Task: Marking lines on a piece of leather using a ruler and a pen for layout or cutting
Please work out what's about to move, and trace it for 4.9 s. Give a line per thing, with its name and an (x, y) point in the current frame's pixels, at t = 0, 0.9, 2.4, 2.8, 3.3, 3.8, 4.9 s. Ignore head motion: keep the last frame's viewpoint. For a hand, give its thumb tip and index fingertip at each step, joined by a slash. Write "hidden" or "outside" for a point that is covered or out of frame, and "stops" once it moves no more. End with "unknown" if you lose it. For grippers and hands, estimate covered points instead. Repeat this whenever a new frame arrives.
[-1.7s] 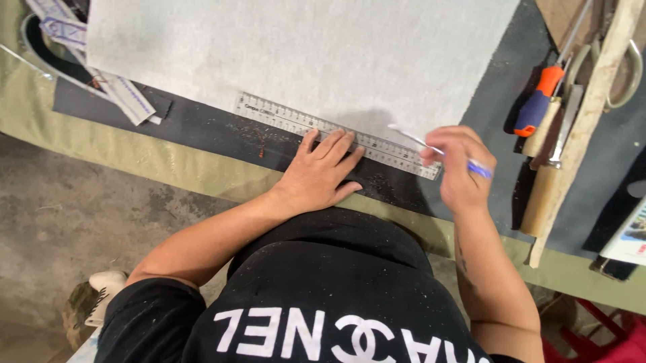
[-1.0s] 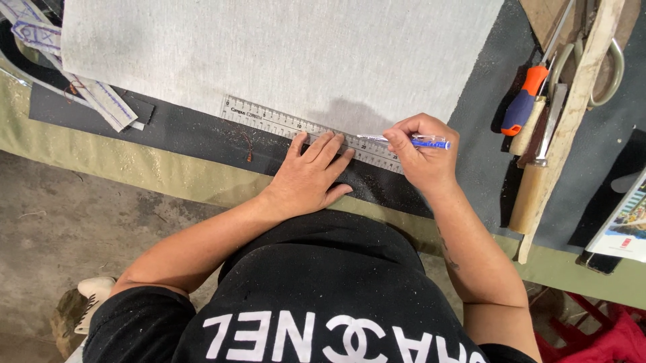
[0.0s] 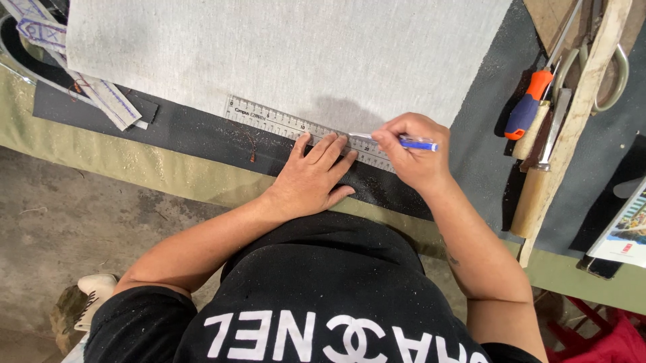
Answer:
blue and clear pen: (396, 141) (308, 108) (376, 154) (377, 154) (378, 153) (377, 153) (260, 85)
clear plastic ruler: (327, 136) (327, 136) (314, 135) (314, 136) (314, 134) (314, 136) (306, 139)
left hand: (355, 191)/(353, 155) (355, 189)/(352, 154) (325, 183)/(315, 140) (286, 163)/(273, 126) (286, 161)/(268, 125) (286, 164)/(263, 124) (277, 157)/(260, 121)
right hand: (377, 132)/(387, 141) (275, 109)/(299, 111) (369, 176)/(366, 170) (372, 175)/(368, 172) (372, 174)/(368, 171) (371, 175)/(368, 172) (243, 88)/(249, 87)

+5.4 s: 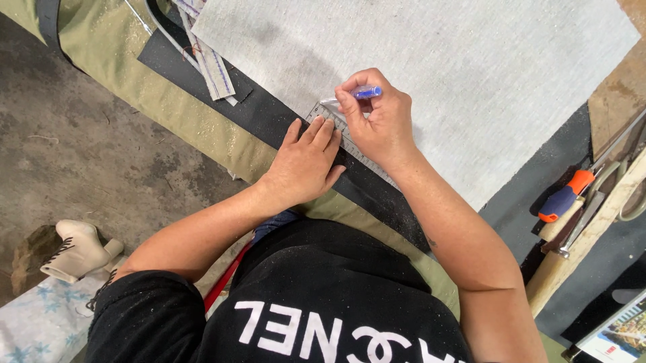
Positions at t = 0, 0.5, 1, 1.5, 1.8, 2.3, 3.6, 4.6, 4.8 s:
blue and clear pen: (353, 96) (353, 98) (384, 124) (354, 101) (393, 122) (440, 203) (413, 160) (538, 166) (548, 167)
clear plastic ruler: (376, 161) (376, 161) (376, 161) (376, 161) (376, 161) (376, 162) (321, 114) stops
large white leather sheet: (419, 69) (419, 69) (419, 69) (419, 69) (419, 69) (419, 69) (419, 69) (403, 50) (403, 50)
left hand: (342, 170)/(337, 133) (342, 169)/(337, 133) (344, 171)/(337, 133) (346, 171)/(338, 133) (345, 171)/(337, 132) (342, 173)/(335, 134) (280, 100)/(253, 52) (277, 104)/(251, 60) (277, 105)/(251, 61)
right hand: (340, 90)/(347, 89) (328, 92)/(332, 93) (363, 123)/(367, 130) (343, 113)/(359, 122) (376, 127)/(373, 97) (414, 208)/(421, 197) (380, 175)/(391, 155) (492, 154)/(530, 152) (498, 155)/(539, 156)

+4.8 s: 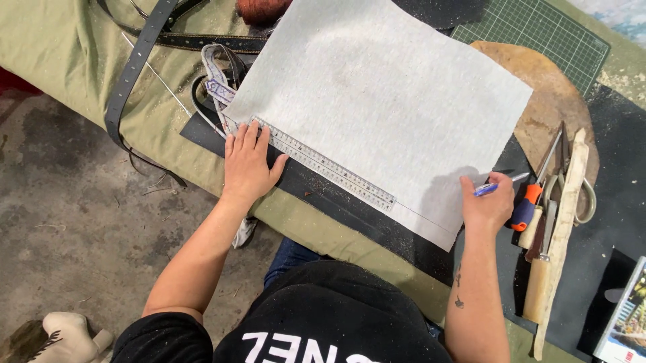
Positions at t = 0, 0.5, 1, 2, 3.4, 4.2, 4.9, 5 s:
blue and clear pen: (501, 185) (497, 182) (502, 182) (416, 200) (479, 197) (482, 202) (428, 192) (436, 189)
clear plastic ruler: (323, 165) (323, 165) (332, 171) (359, 186) (441, 147) (443, 154) (366, 161) (378, 156)
large white leather sheet: (373, 116) (375, 116) (386, 116) (433, 130) stops
bunch of marked leather strips: (218, 91) (218, 91) (218, 91) (218, 91) (224, 80) (217, 77) (230, 102) (230, 102)
left hand: (286, 159)/(266, 130) (287, 157)/(267, 130) (300, 163)/(279, 133) (359, 218)/(354, 184) (251, 109)/(250, 104) (275, 125)/(263, 89) (344, 199)/(348, 195) (357, 197)/(359, 189)
right hand: (462, 182)/(492, 178) (452, 181)/(484, 177) (476, 181)/(495, 174) (391, 213)/(400, 202) (451, 195)/(465, 195) (455, 199)/(470, 200) (399, 199)/(413, 195) (407, 194)/(419, 191)

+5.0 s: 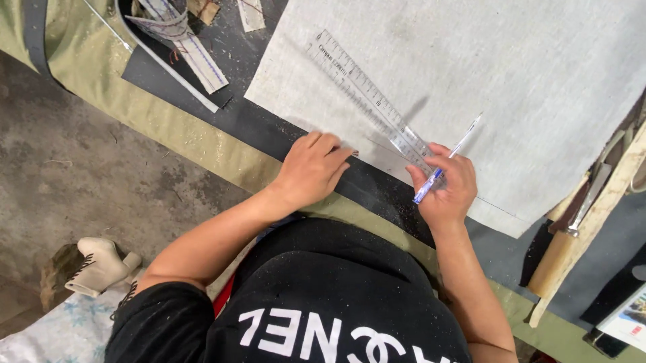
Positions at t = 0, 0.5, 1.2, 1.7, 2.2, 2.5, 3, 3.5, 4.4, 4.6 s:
blue and clear pen: (447, 159) (419, 160) (393, 154) (418, 163) (419, 164) (419, 164) (419, 164) (419, 164) (428, 165) (462, 154)
clear plastic ruler: (378, 106) (347, 127) (332, 133) stops
left hand: (347, 162)/(349, 153) (333, 173)/(335, 156) (336, 175)/(319, 123) stops
right hand: (409, 162)/(426, 160) (385, 173)/(399, 168) (365, 168)/(376, 158) (385, 177)/(398, 167) (386, 175)/(399, 167) (387, 174)/(399, 166) (387, 174)/(399, 166) (387, 174)/(400, 166) (392, 182)/(406, 162) (479, 166)/(451, 141)

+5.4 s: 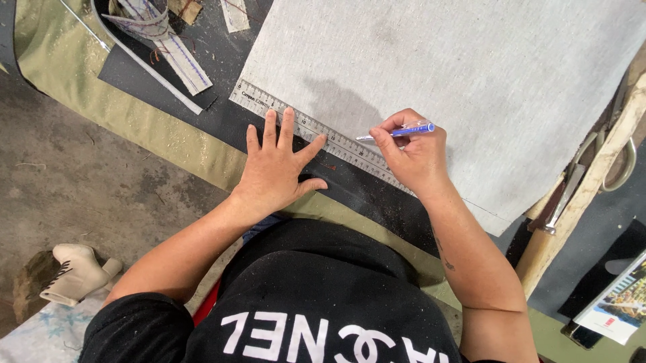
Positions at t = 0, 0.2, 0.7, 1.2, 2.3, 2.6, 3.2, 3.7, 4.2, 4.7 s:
blue and clear pen: (397, 133) (397, 133) (383, 136) (389, 138) (235, 45) (243, 49) (270, 69) (266, 69) (270, 74) (274, 73)
right hand: (373, 129)/(383, 131) (373, 128)/(382, 132) (360, 132)/(366, 134) (368, 134)/(376, 141) (221, 62)/(235, 60) (223, 61)/(239, 63) (243, 73)/(258, 77) (238, 73)/(255, 76) (243, 76)/(257, 78) (247, 77)/(261, 79)

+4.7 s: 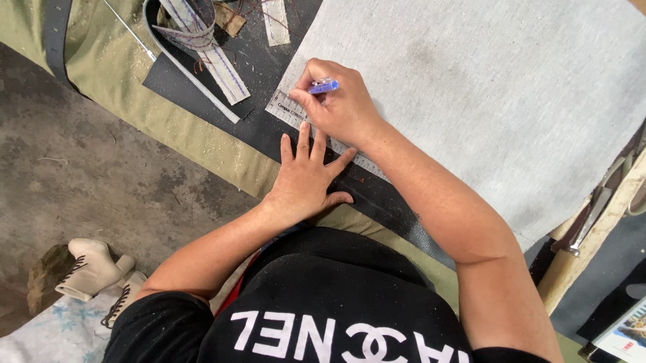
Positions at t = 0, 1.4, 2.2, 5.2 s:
blue and clear pen: (318, 89) (378, 125) (417, 154) (551, 259)
left hand: (354, 200)/(353, 149) (356, 204)/(354, 148) (355, 203)/(354, 148) outside
right hand: (292, 91)/(305, 93) (353, 123)/(362, 130) (397, 156)/(401, 157) (548, 237)/(537, 233)

